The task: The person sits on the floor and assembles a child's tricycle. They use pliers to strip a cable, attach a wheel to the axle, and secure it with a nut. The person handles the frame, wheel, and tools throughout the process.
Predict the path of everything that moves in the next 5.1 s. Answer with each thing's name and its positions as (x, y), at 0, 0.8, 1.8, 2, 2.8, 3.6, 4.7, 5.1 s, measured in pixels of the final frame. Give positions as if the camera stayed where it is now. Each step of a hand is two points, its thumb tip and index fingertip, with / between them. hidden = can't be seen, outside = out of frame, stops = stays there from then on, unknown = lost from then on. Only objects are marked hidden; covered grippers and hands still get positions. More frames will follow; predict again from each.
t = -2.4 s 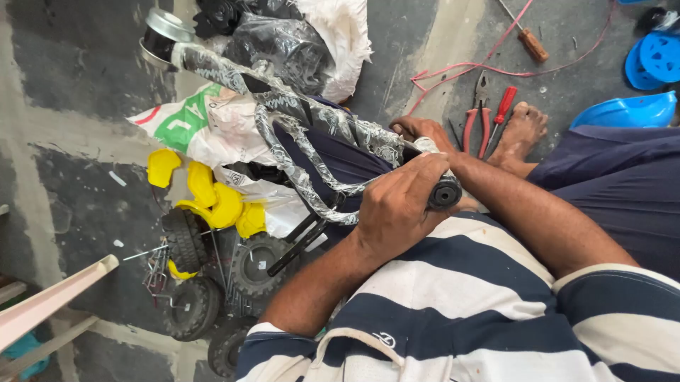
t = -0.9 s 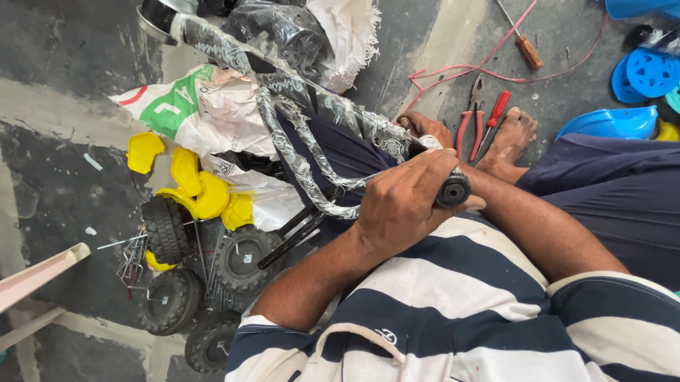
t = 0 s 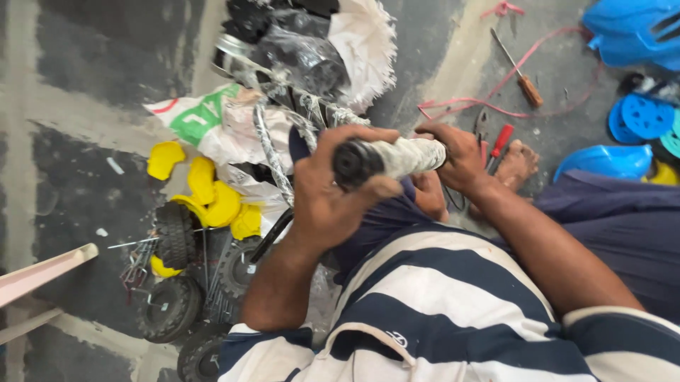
plastic-wrapped black tricycle frame: (324, 122) (300, 138) (283, 121) (280, 118) (283, 115) (397, 79) (446, 46) (459, 49)
long steel axle rod: hidden (427, 124) (432, 139) (428, 137) hidden hidden hidden hidden
left hand: (396, 189)/(372, 133) (276, 189)/(273, 129) (344, 176)/(238, 151) (339, 173)/(243, 153) (384, 202)/(351, 156) (450, 181)/(440, 180) (480, 143)/(471, 145) (469, 134)/(463, 133)
right hand: (420, 144)/(420, 131) (419, 131)/(422, 115) (417, 149)/(423, 143) (408, 144)/(413, 137) (458, 151)/(454, 142) (428, 160)/(426, 147) (461, 134)/(462, 121) (531, 76)/(522, 80)

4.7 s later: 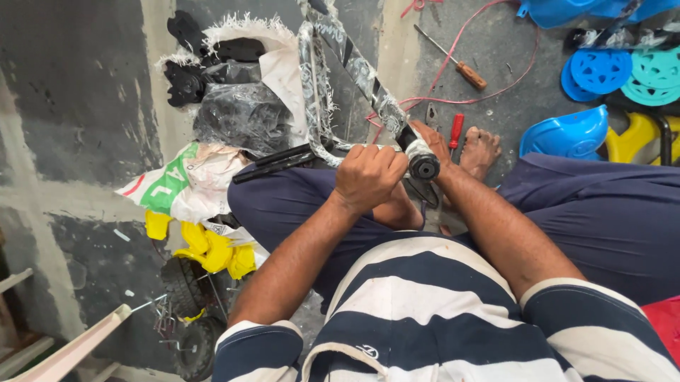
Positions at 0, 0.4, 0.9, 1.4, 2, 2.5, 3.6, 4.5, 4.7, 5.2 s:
plastic-wrapped black tricycle frame: (356, 74) (353, 85) (353, 79) (368, 71) (363, 84) (356, 78) (364, 80) (288, 137) (267, 172) (271, 168)
left hand: (398, 164)/(391, 167) (388, 157)/(381, 158) (388, 157)/(383, 158) (393, 163)/(385, 168) (391, 167)/(384, 170) (390, 170)/(389, 164) (420, 186)/(401, 132) (417, 256)/(405, 199) (395, 213)/(379, 184) (397, 214)/(384, 193)
right hand: (404, 143)/(402, 130) (443, 82)/(438, 85) (413, 144)/(408, 113) (410, 146)/(405, 134) (417, 140)/(415, 97) (354, 145)/(369, 97) (418, 163)/(412, 130) (362, 172)/(361, 160) (352, 159)/(347, 148) (352, 157)/(350, 154)

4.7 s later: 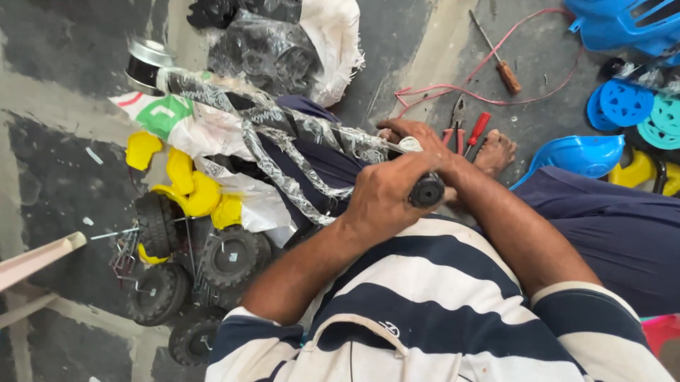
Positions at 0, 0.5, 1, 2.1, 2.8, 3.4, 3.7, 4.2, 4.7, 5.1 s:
plastic-wrapped black tricycle frame: (303, 127) (307, 125) (308, 124) (307, 123) (305, 123) (306, 122) (316, 119) (316, 118) (308, 120) (310, 118)
left hand: (452, 193)/(443, 159) (446, 195)/(442, 171) (448, 195)/(439, 171) (445, 202)/(441, 175) (446, 202)/(437, 171) (442, 192)/(437, 168) (448, 188)/(447, 162) (451, 197)/(460, 143) (440, 191)/(437, 165) (443, 194)/(438, 171)
right hand: (385, 134)/(381, 122) (386, 132)/(383, 129) (387, 132)/(386, 138) (388, 137)/(389, 135) (390, 136)/(390, 137) (391, 136)/(393, 139) stops

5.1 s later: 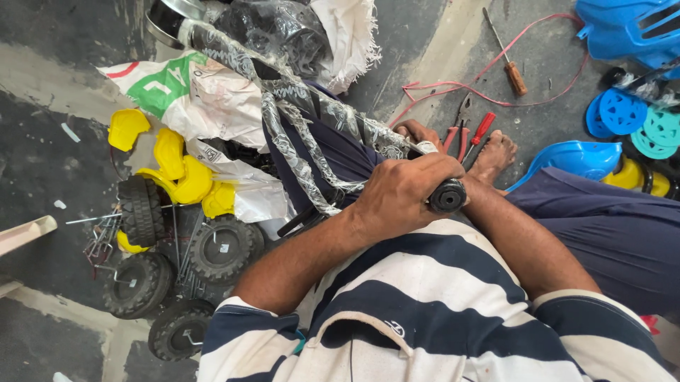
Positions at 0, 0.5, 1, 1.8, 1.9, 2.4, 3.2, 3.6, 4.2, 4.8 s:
plastic-wrapped black tricycle frame: (321, 106) (321, 108) (317, 131) (300, 113) (305, 111) (308, 112) (298, 108) (298, 111) (296, 112) (315, 175)
long steel axle rod: hidden hidden hidden (604, 88) (622, 133) (623, 206) (634, 182) (626, 203) (525, 181) (288, 23)
left hand: (459, 197)/(457, 173) (466, 211)/(457, 182) (442, 228)/(432, 187) (473, 164)/(461, 139) (479, 157)/(461, 133) (468, 154)/(449, 134) (468, 155)/(444, 131) (450, 150)/(439, 129) (453, 150)/(438, 131) (433, 166)/(422, 137)
right hand: (403, 131)/(402, 139) (403, 126)/(403, 132) (420, 132)/(424, 123) (581, 85)/(566, 92) (645, 122)/(625, 125) (563, 185)/(599, 181) (470, 169)/(484, 141) (585, 187)/(591, 178) (483, 172)/(486, 155) (474, 172)/(483, 139)

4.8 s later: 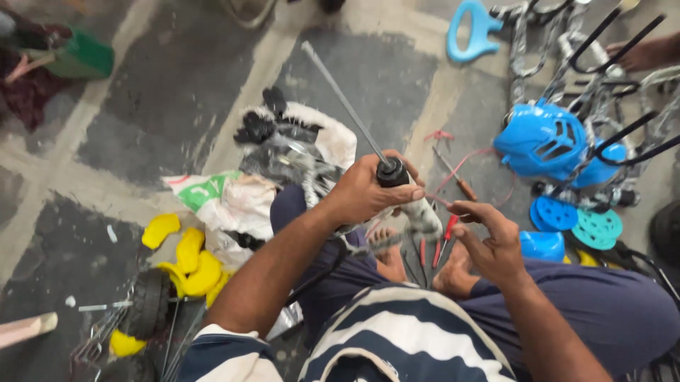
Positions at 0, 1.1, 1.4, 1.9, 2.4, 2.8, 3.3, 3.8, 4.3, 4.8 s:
plastic-wrapped black tricycle frame: (345, 196) (441, 109) (399, 80) (324, 199) (332, 253) (336, 257) (335, 254) (332, 258) stops
long steel axle rod: (348, 109) (592, 54) (568, 134) hidden hidden hidden hidden hidden hidden hidden
left hand: (421, 192)/(415, 182) (395, 99)/(397, 72) (332, 40)/(364, 11) (452, 244)/(438, 206) (464, 258)/(448, 228) (468, 277)/(450, 244) stops
right hand: (454, 227)/(457, 203) (433, 157)/(464, 94) (487, 181)/(528, 159) (414, 235)/(409, 218) (425, 255)/(420, 237) (432, 256)/(426, 243) (428, 258)/(426, 247) (452, 246)/(458, 233) stops

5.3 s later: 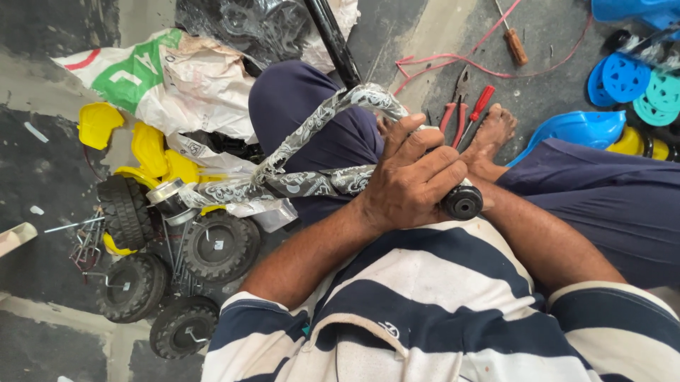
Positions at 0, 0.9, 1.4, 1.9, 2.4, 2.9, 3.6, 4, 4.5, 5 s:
plastic-wrapped black tricycle frame: (313, 184) (316, 187) (316, 185) (318, 152) (357, 49) (378, 42) (370, 50) (361, 45) (356, 55) (364, 66)
left hand: (482, 208)/(462, 169) (473, 202)/(461, 169) (478, 200)/(465, 171) (498, 158)/(493, 136) (526, 94)/(542, 62) (520, 93)/(531, 68) (520, 93)/(535, 71) (514, 95)/(530, 70) (511, 99)/(527, 75) (560, 120)/(570, 92)
right hand: (452, 138)/(462, 119) (448, 140)/(456, 124) (453, 145)/(458, 130) (479, 154)/(481, 131) (492, 112)/(495, 78) (494, 96)/(495, 78) (499, 93)/(495, 83) (477, 83)/(476, 81) (467, 87)/(470, 88) (485, 73)/(467, 63)

